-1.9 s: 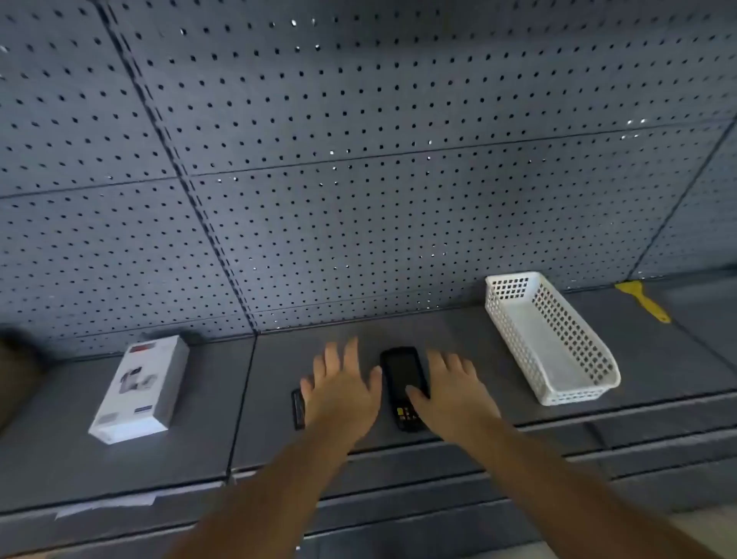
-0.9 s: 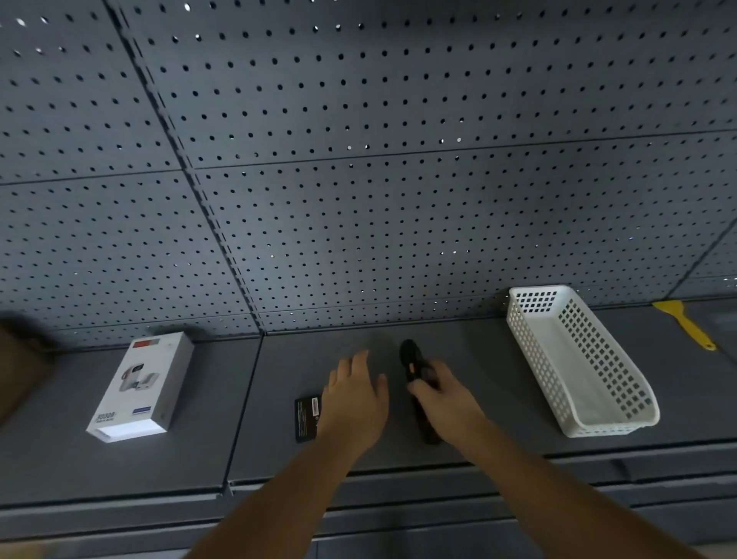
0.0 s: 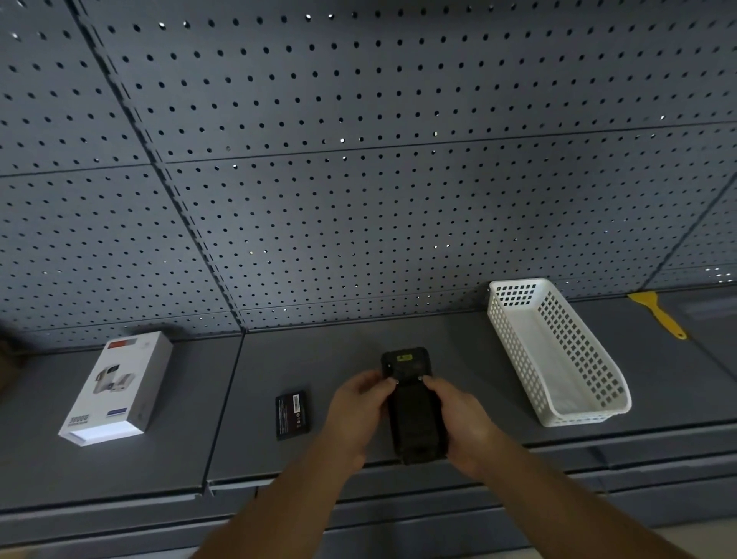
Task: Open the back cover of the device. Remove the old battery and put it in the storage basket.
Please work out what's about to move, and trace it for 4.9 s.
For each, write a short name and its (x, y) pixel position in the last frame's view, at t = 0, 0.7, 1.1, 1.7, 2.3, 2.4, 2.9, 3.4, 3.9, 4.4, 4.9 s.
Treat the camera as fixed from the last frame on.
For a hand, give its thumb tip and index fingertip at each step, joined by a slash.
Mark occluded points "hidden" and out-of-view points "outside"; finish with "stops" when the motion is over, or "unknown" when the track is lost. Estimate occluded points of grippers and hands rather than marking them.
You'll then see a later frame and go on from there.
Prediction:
black handheld scanner: (413, 405) (414, 414) (409, 415) (414, 418) (412, 417) (414, 418) (428, 406) (424, 413) (425, 410) (432, 403) (421, 400)
black back cover: (416, 421) (415, 429) (411, 431) (416, 435) (415, 435) (416, 435) (429, 422) (426, 425) (418, 420) (365, 413) (355, 421)
left hand: (392, 383)/(396, 377) (395, 389)/(410, 389) (391, 387)/(407, 392) (400, 389)/(411, 391) (402, 388)/(411, 392) (403, 387)/(411, 390) (432, 425)/(433, 379) (422, 441)/(433, 390) (418, 408)/(427, 379) (365, 399)/(371, 383) (357, 434)/(361, 390)
right hand: (425, 380)/(407, 387) (429, 391)/(408, 398) (424, 391)/(403, 398) (428, 391)/(407, 397) (428, 389)/(408, 395) (428, 390)/(407, 397) (451, 382)/(414, 388) (444, 388)/(402, 398) (440, 383)/(403, 390) (453, 378)/(421, 384) (445, 376)/(410, 381)

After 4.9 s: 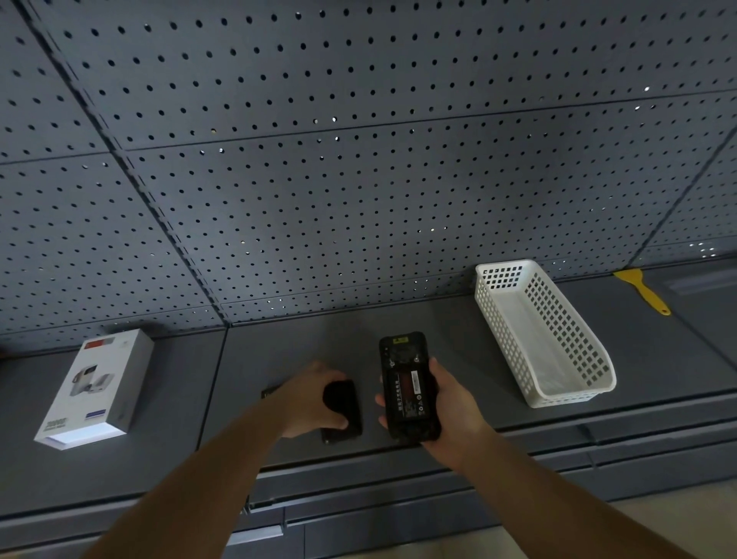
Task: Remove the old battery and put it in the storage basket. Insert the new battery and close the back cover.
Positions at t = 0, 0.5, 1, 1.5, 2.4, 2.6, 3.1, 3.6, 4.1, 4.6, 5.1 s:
black handheld scanner: (409, 387) (412, 386) (411, 392) (412, 397) (471, 374) (525, 375) (661, 397) (689, 404) (591, 378) (447, 374) (378, 377)
black rectangular battery: (410, 393) (413, 392) (413, 401) (412, 407) (425, 336) (471, 325) (583, 344) (565, 369) (555, 367) (546, 365) (546, 365)
left hand: (344, 424)/(348, 379) (387, 391)/(389, 359) (413, 418)/(424, 374) (419, 434)/(417, 377) (428, 364)/(430, 312) (473, 352)/(475, 305) (578, 367)/(576, 327) (560, 378)/(558, 342) (534, 346)/(527, 313) (375, 354)/(370, 323) (289, 433)/(291, 375)
right hand: (431, 363)/(397, 369) (433, 360)/(397, 367) (429, 368)/(397, 376) (426, 374)/(395, 382) (499, 350)/(460, 350) (556, 353)/(522, 345) (713, 387)/(655, 366) outside/(683, 372) (633, 358)/(581, 345) (474, 348)/(434, 352) (403, 351)/(364, 361)

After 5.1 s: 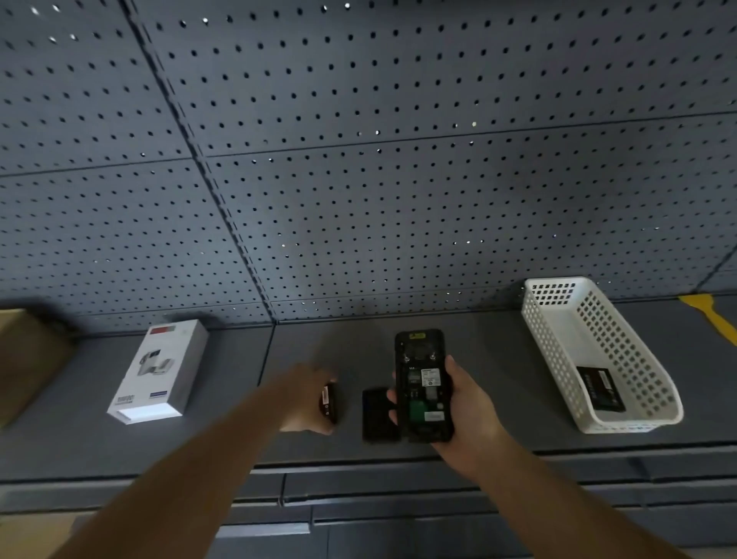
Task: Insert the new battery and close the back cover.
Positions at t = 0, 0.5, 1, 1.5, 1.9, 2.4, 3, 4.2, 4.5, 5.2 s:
black handheld scanner: (423, 385) (411, 387) (423, 388) (432, 384) (432, 389) (435, 386) (431, 395) (450, 402) (445, 406) (442, 408)
black back cover: (380, 415) (380, 415) (380, 415) (380, 415) (380, 415) (380, 415) (380, 415) (380, 416) (387, 396) (438, 411)
black rectangular battery: (327, 402) (326, 405) (375, 375) (430, 398) (431, 398) (436, 390) (433, 402) (451, 408) (446, 412) hidden
left hand: (331, 431)/(334, 375) (322, 429)/(331, 379) (382, 399)/(386, 355) (437, 425)/(444, 381) (438, 417)/(443, 374) (428, 388)/(409, 361) (419, 383)/(416, 391) (380, 426)/(386, 381) (383, 390)/(386, 366) (431, 395)/(436, 373)
right hand: (450, 361)/(409, 367) (438, 363)/(398, 367) (447, 363)/(412, 366) (457, 360)/(416, 363) (456, 362)/(413, 364) (437, 375)/(422, 366) (437, 379)/(421, 375) (464, 383)/(441, 386) (464, 384)/(438, 388) (468, 382)/(431, 384)

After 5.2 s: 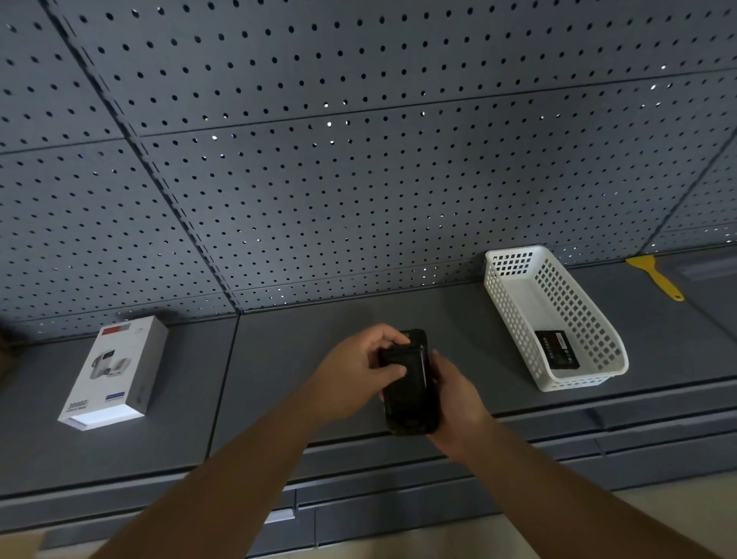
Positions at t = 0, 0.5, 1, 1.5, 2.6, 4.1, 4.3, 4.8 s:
black handheld scanner: (410, 382) (411, 382) (404, 382) (404, 376) (396, 385) (399, 392) (403, 396) (405, 404)
black back cover: (404, 384) (408, 388) (404, 396) (406, 394) (397, 402) (401, 408) (404, 412) (406, 419)
left hand: (397, 369)/(401, 347) (404, 377)/(407, 355) (399, 380)/(401, 353) (398, 367)/(391, 355) (388, 384)/(386, 355) (387, 391)/(390, 362) (390, 396)/(392, 369) (392, 404)/(392, 378)
right hand: (434, 354)/(398, 360) (436, 354)/(399, 360) (417, 351)/(392, 361) (409, 360)/(393, 356) (401, 374)/(393, 373) (413, 372)/(399, 374) (416, 367)/(403, 374) (419, 377)/(402, 387)

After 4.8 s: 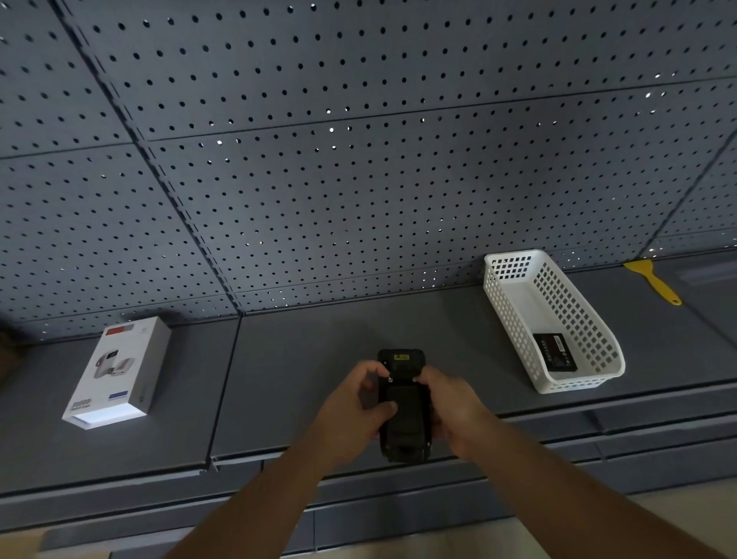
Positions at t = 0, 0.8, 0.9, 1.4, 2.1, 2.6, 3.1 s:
black handheld scanner: (404, 405) (400, 404) (397, 400) (385, 378) (385, 374) stops
left hand: (391, 405)/(391, 379) (388, 405)/(384, 381) (384, 402)/(377, 372) (404, 372)/(393, 364) (369, 358)/(395, 365) (367, 368)/(377, 376) (368, 370)/(377, 374)
right hand: (418, 378)/(402, 388) (414, 380)/(399, 390) (416, 376)/(399, 385) (415, 356)/(389, 364) (399, 377)/(389, 379) (405, 376)/(405, 369) (410, 379)/(410, 368)

